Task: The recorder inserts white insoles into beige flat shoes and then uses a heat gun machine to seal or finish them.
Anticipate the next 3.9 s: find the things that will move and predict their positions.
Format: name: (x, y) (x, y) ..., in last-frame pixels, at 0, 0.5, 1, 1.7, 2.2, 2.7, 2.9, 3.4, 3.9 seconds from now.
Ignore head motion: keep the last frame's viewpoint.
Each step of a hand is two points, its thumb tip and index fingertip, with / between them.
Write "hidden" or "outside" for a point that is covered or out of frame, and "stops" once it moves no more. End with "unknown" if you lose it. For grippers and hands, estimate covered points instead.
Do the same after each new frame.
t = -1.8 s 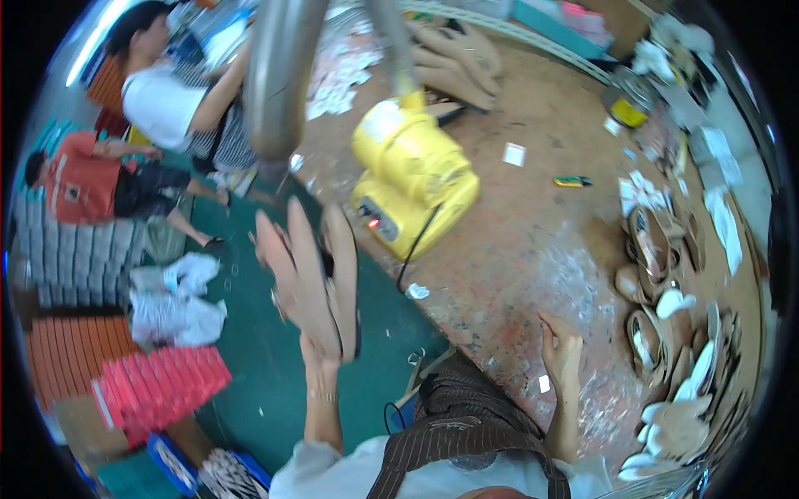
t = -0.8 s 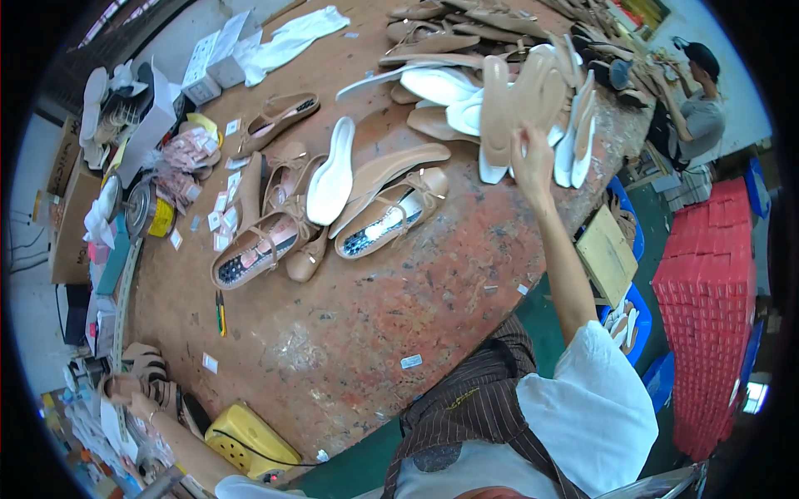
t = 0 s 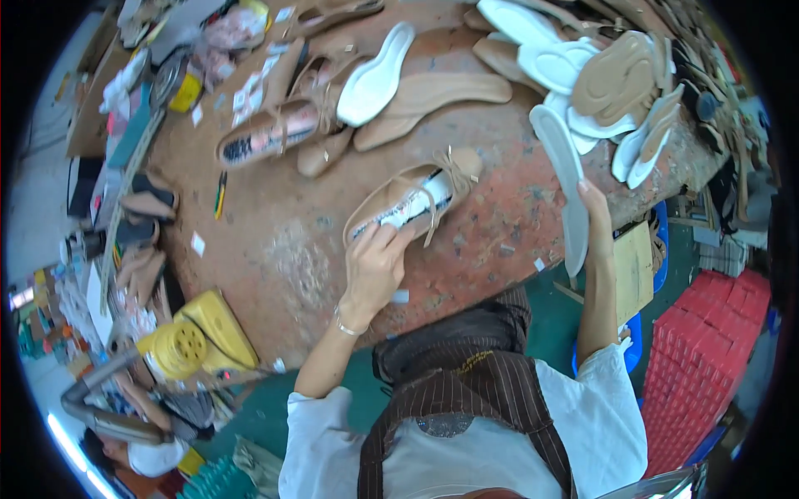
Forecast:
beige flat shoe with bow 1: (412, 200) (390, 269) (390, 276) (394, 265) (424, 230) (421, 225) (423, 226) (410, 228) (277, 294)
white and beige insole 1: (564, 187) (416, 259) (408, 265) (404, 257) (432, 263) (421, 241) (419, 234) (404, 242) hidden
white and beige insole 2: (376, 75) (376, 75) (376, 75) (376, 75) (376, 75) (376, 75) (376, 75) (376, 75) (394, 71)
left hand: (400, 243)/(410, 232) (359, 294)/(332, 278) (355, 284)/(342, 277) (348, 283)/(352, 286) (459, 315)/(448, 289) (460, 308)/(451, 280) (462, 306)/(452, 278) (447, 284)/(434, 269) (274, 280)/(264, 274)
right hand: (578, 187)/(556, 173) (422, 278)/(405, 270) (398, 282)/(386, 275) (414, 275)/(393, 266) (432, 276)/(421, 258) (426, 250)/(418, 216) (420, 265)/(414, 231) (406, 233)/(404, 222) (387, 66)/(406, 51)

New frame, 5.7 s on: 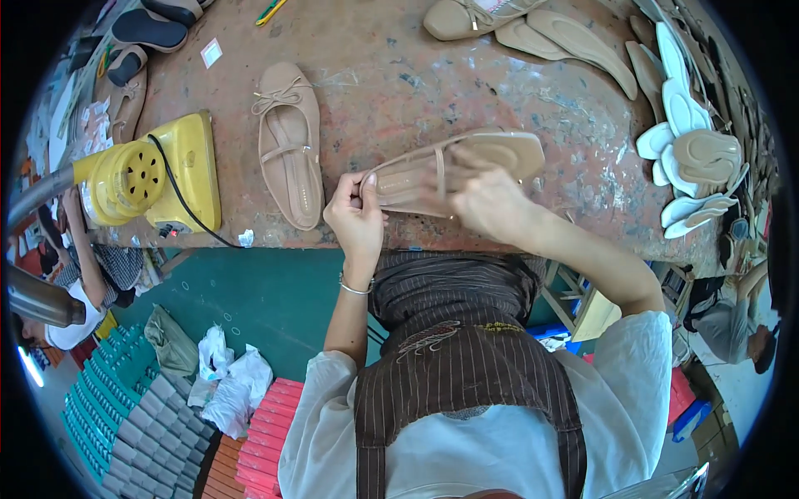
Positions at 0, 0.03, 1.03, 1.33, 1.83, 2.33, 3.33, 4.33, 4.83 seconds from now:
beige flat shoe with bow 2: (437, 181) (439, 179) (471, 139) (473, 144) (471, 142) (275, 128) (282, 141) stops
beige flat shoe with bow 3: (474, 15) (474, 15) (474, 15) (474, 15) (474, 15) (474, 15) (470, 202) (443, 204) (449, 198)
white and beige insole 2: (458, 172) (458, 172) (476, 152) (477, 153) (472, 156) (275, 143) (285, 160) stops
white and beige insole 3: (584, 47) (584, 47) (584, 47) (584, 47) (584, 47) (573, 48) (610, 191) (465, 201) (465, 193)
left hand: (370, 175)/(374, 177) (370, 175)/(374, 178) (491, 238)/(484, 211) (492, 242)/(485, 211) (492, 229)/(486, 205) (307, 182)/(297, 175) (516, 227)/(490, 177) (389, 199)/(380, 188) (377, 186)/(378, 192)
right hand: (458, 206)/(437, 191) (469, 203)/(453, 186) (475, 169)/(474, 140) (472, 194)/(476, 152) (462, 141)/(465, 136) (589, 74)/(605, 54) (635, 200)/(609, 170) (443, 225)/(426, 203) (472, 226)/(453, 203)

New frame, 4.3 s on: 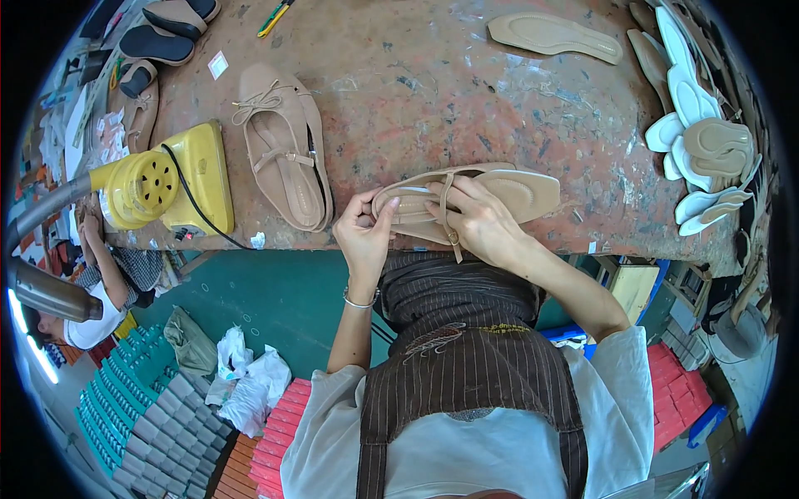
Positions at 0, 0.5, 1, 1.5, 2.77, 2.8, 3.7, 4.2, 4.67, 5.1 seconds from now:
beige flat shoe with bow 2: (281, 150) (281, 150) (281, 150) (281, 150) (395, 96) (328, 102) (301, 146) stops
beige flat shoe with bow 3: (446, 203) (452, 194) (477, 141) (476, 139) (355, 57) (293, 63) (263, 147) stops
beige flat shoe with bow 4: hidden hidden hidden hidden hidden hidden outside (477, 178) (461, 173) (462, 170)
white and beige insole 3: (469, 200) (469, 191) (478, 195) (478, 148) (356, 81) (295, 91) (278, 140) (270, 169) stops
white and beige insole 4: (554, 36) (554, 36) (554, 36) (554, 36) (554, 36) (554, 36) (597, 104) (638, 202) (517, 170) (489, 166)
left hand: (394, 200)/(385, 189) (381, 187)/(383, 193) (494, 256)/(492, 229) (502, 243)/(493, 209) (398, 166)/(392, 164) (366, 156)/(359, 157) outside (432, 145)/(444, 132) (420, 197)/(386, 164) (413, 181)/(392, 161)
right hand: (446, 224)/(429, 203) (477, 225)/(457, 202) (485, 222)/(481, 196) (479, 153)/(473, 118) (598, 80)/(593, 75) (612, 74)/(612, 72) (612, 98)/(603, 77) (645, 209)/(622, 176) (508, 195)/(490, 178) (458, 188)/(449, 178)

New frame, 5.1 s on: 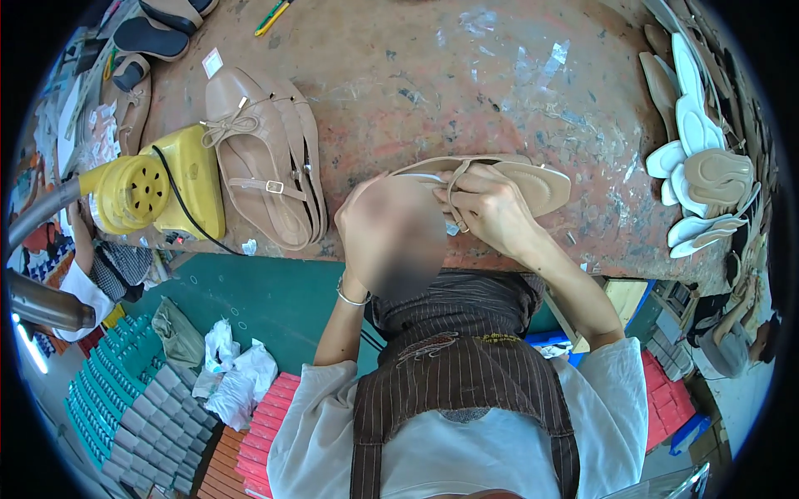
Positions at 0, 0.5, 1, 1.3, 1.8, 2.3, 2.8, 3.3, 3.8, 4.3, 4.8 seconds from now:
beige flat shoe with bow 1: (310, 156) (310, 156) (310, 156) (310, 156) (310, 156) (310, 156) (310, 156) (293, 155) (279, 155) (243, 353) (172, 320)
beige flat shoe with bow 2: (291, 156) (291, 156) (291, 156) (291, 156) (291, 156) (291, 156) (291, 156) (273, 162) (261, 166) (208, 343) (144, 324)
beige flat shoe with bow 3: (256, 160) (256, 160) (256, 160) (256, 160) (256, 160) (256, 160) (256, 160) (268, 152) (279, 146) (204, 309) (146, 290)
beige flat shoe with bow 4: (459, 190) (458, 197) (498, 190) (502, 162) (502, 158) (503, 156) (502, 171) (277, 137) (317, 119) (203, 270) (143, 262)
white and beige insole 4: (487, 187) (480, 194) (503, 189) (501, 193) (499, 176) (502, 172) (497, 194) (281, 169) (328, 156) hidden hidden
left hand: (409, 197)/(389, 175) (389, 177)/(390, 179) (459, 240)/(445, 247) (498, 259)/(497, 225) (490, 252)/(497, 223) (495, 251)/(500, 214) (272, 213)/(227, 214) (251, 210)/(292, 167) (298, 208)/(307, 183) (312, 364)/(268, 375) (206, 315)/(179, 328)
right hand: (454, 207)/(446, 198) (449, 222)/(420, 208) (529, 122)/(545, 98) (497, 224)/(493, 202) (501, 175)/(500, 132) (495, 144)/(499, 125) (515, 200)/(527, 180) (315, 171)/(308, 145) (354, 167)/(357, 141) (254, 269)/(254, 287) (182, 243)/(175, 275)

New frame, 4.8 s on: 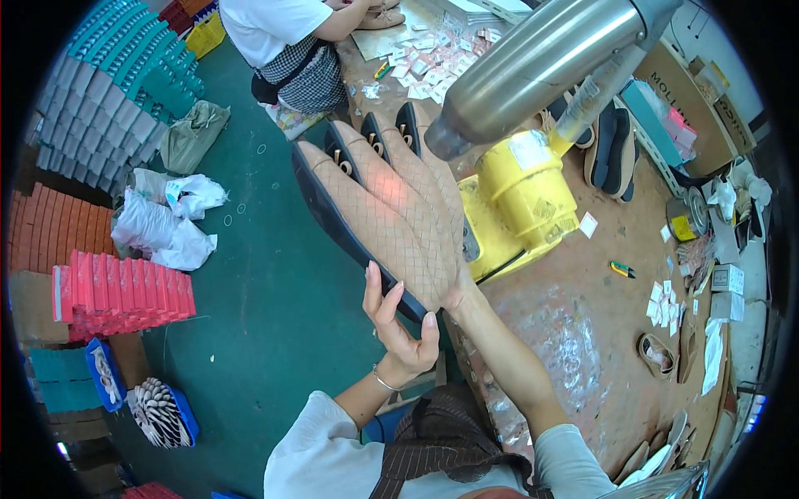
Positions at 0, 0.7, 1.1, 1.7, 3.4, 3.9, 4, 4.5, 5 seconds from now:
beige flat shoe with bow 1: (350, 231) (331, 242) (321, 251) (424, 232) (564, 321) hidden hidden hidden hidden
beige flat shoe with bow 2: (381, 215) (357, 213) (342, 226) (409, 230) (565, 294) hidden hidden hidden hidden
beige flat shoe with bow 3: (409, 202) (383, 187) (365, 198) (390, 221) (576, 273) hidden hidden hidden hidden
beige flat shoe with bow 4: (434, 187) (408, 169) (385, 177) (354, 221) (561, 240) hidden hidden hidden hidden
pile of white and beige insoles: (655, 462) (655, 462) (655, 462) (655, 462) (655, 462) (655, 462) (655, 462) (655, 462) outside
left hand: (422, 316)/(395, 282) (404, 316)/(363, 286) (384, 319)/(324, 282) (371, 270)/(380, 253) (519, 305)/(522, 285) (631, 134)/(623, 127) (634, 138)/(626, 129) (679, 180)/(677, 159) (701, 441)/(705, 431)
right hand: (440, 226)/(404, 222) (419, 225)/(387, 219) (397, 234)/(372, 229) (467, 342)/(458, 324) (588, 417)/(594, 407) outside outside outside outside

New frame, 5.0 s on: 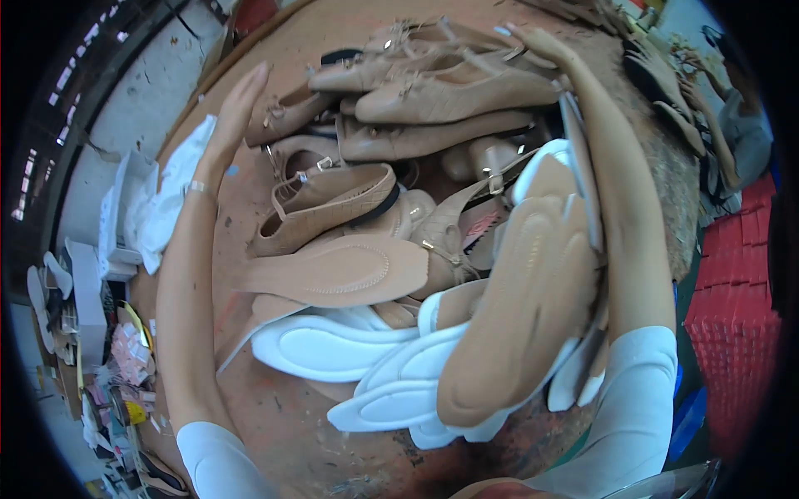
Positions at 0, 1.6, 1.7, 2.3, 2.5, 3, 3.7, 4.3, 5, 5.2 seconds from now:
pile of beige flat shoes: (399, 131) (271, 360) (265, 363) (253, 386) stops
pile of white and beige insoles: (462, 337) (478, 416) stops
beige flat shoe with bow 5: hidden (455, 206) (455, 206) (470, 185) (459, 203) (427, 203) outside outside outside outside
beige flat shoe with bow 6: hidden (508, 129) (508, 129) (516, 131) (497, 140) (468, 136) (222, 446) stops
white and beige insole 5: (327, 272) (327, 272) (327, 272) (327, 272) (327, 272) (327, 272) (327, 272) (357, 386) outside outside
left hand: (263, 78)/(262, 71) (200, 424)/(173, 394) (197, 433)/(167, 404) outside outside unknown
right hand: (504, 27)/(515, 39) (217, 295)/(244, 294) (210, 293)/(242, 287) (468, 213)/(449, 143) (491, 227)/(445, 169) (447, 201)/(434, 202) outside (345, 487)/(324, 477) outside outside

